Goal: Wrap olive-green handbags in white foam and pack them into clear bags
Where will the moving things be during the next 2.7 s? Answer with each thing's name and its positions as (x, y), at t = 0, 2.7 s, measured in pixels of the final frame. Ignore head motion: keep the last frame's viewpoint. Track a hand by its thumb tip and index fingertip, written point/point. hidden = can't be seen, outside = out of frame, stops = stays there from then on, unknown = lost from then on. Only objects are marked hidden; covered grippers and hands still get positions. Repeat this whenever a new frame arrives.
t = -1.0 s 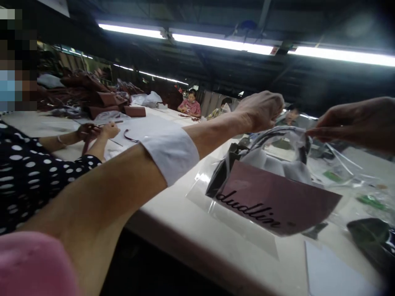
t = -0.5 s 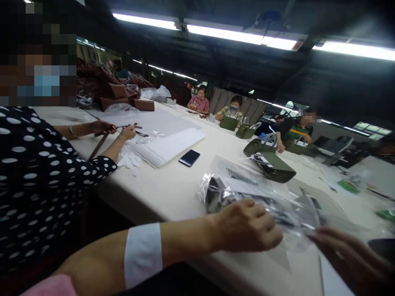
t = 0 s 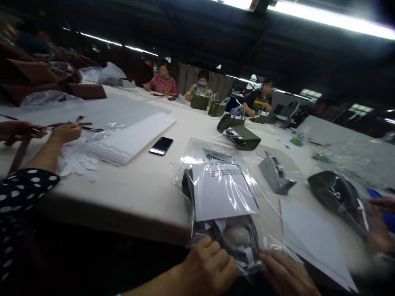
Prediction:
left hand: (235, 272)/(233, 269) (248, 264)/(247, 258)

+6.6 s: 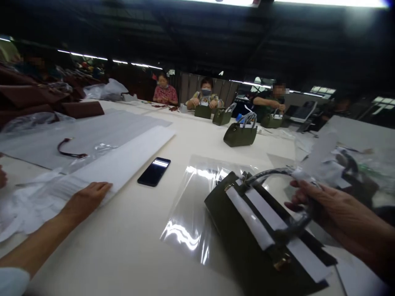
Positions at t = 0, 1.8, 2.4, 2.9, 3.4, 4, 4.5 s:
olive-green handbag: (268, 238) (230, 271) (212, 250) (198, 241) (180, 228) stops
white foam sheet: hidden (190, 233) (190, 233) (191, 180) (192, 166) (186, 153) (207, 170)
left hand: (104, 189)/(110, 187) outside outside unknown
right hand: (303, 181)/(295, 185) (249, 262)/(248, 233) (181, 286)/(186, 224) unknown

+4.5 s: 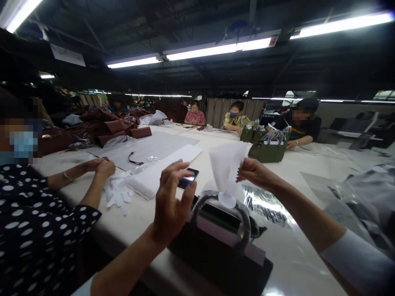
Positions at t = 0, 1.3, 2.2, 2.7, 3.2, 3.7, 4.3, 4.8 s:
olive-green handbag: (219, 247) (219, 248) (216, 244) (215, 244) (218, 227) (236, 268) (232, 254) (236, 248)
white foam sheet: (228, 170) (221, 200) (212, 278) (209, 264) (219, 203) (242, 186) (242, 186) (237, 185)
left hand: (197, 184)/(198, 178) (209, 210)/(212, 203) outside outside (194, 270)/(198, 266) outside (221, 293)/outside (267, 172)/(260, 167)
right hand: (232, 171)/(228, 169) (242, 225)/(244, 196) (235, 225)/(242, 221) (238, 226)/(250, 210) (236, 203)/(239, 194) (242, 222)/(244, 223) outside/(263, 295) outside/(270, 288)

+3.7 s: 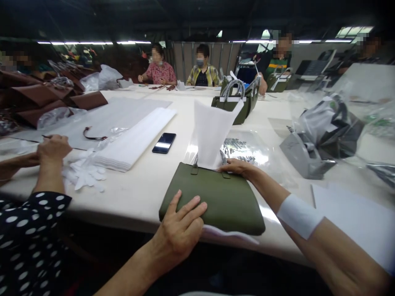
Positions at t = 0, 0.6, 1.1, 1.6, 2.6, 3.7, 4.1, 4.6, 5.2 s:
olive-green handbag: (213, 200) (209, 191) (211, 186) (212, 187) (223, 194) (207, 188) stops
white foam sheet: (214, 136) (214, 136) (211, 136) (217, 186) (217, 183) (213, 187) stops
left hand: (198, 224)/(201, 227) (201, 219)/(204, 220) (238, 116)/(232, 112) (246, 222)/(252, 218) (243, 216)/(255, 211) (234, 224)/(246, 221) unknown
right hand: (217, 167)/(219, 167) (240, 235)/(233, 210) (241, 225)/(238, 204) (242, 216)/(238, 214) (247, 216)/(248, 210) (245, 225)/(245, 199) (339, 145)/(337, 147) (338, 151)/(336, 155) (330, 170)/(326, 174)

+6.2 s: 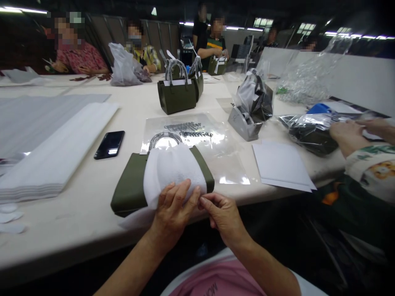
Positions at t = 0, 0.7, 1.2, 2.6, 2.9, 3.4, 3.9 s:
white foam sheet: (173, 173) (176, 172) (175, 170) (164, 164) (168, 171) (157, 182) (154, 184)
right hand: (202, 200)/(200, 203) (201, 199)/(212, 200) (209, 197)/(204, 194) (164, 194)/(147, 169) (161, 198)/(141, 177) (143, 215)/(113, 213) (143, 226)/(120, 226)

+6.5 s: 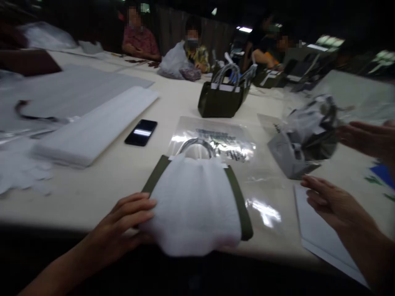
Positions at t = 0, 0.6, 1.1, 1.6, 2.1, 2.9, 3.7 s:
olive-green handbag: (197, 201) (178, 230) (179, 224) (179, 229) (186, 227) (194, 210) (192, 238)
white foam sheet: (194, 206) (176, 230) (178, 224) (178, 231) (185, 226) (192, 205) (190, 237)
left hand: (146, 231)/(153, 221) (135, 255)/(126, 245) (136, 252)/(145, 249) (134, 255)/(146, 253) (136, 255)/(146, 254) (148, 244)/(147, 245) (123, 278)/(138, 284)
right hand: (307, 181)/(300, 184) outside/(143, 260) (138, 295)/(161, 244) (133, 283)/(146, 256) (144, 266)/(151, 245) (166, 289)/(146, 270) (210, 139)/(213, 147)

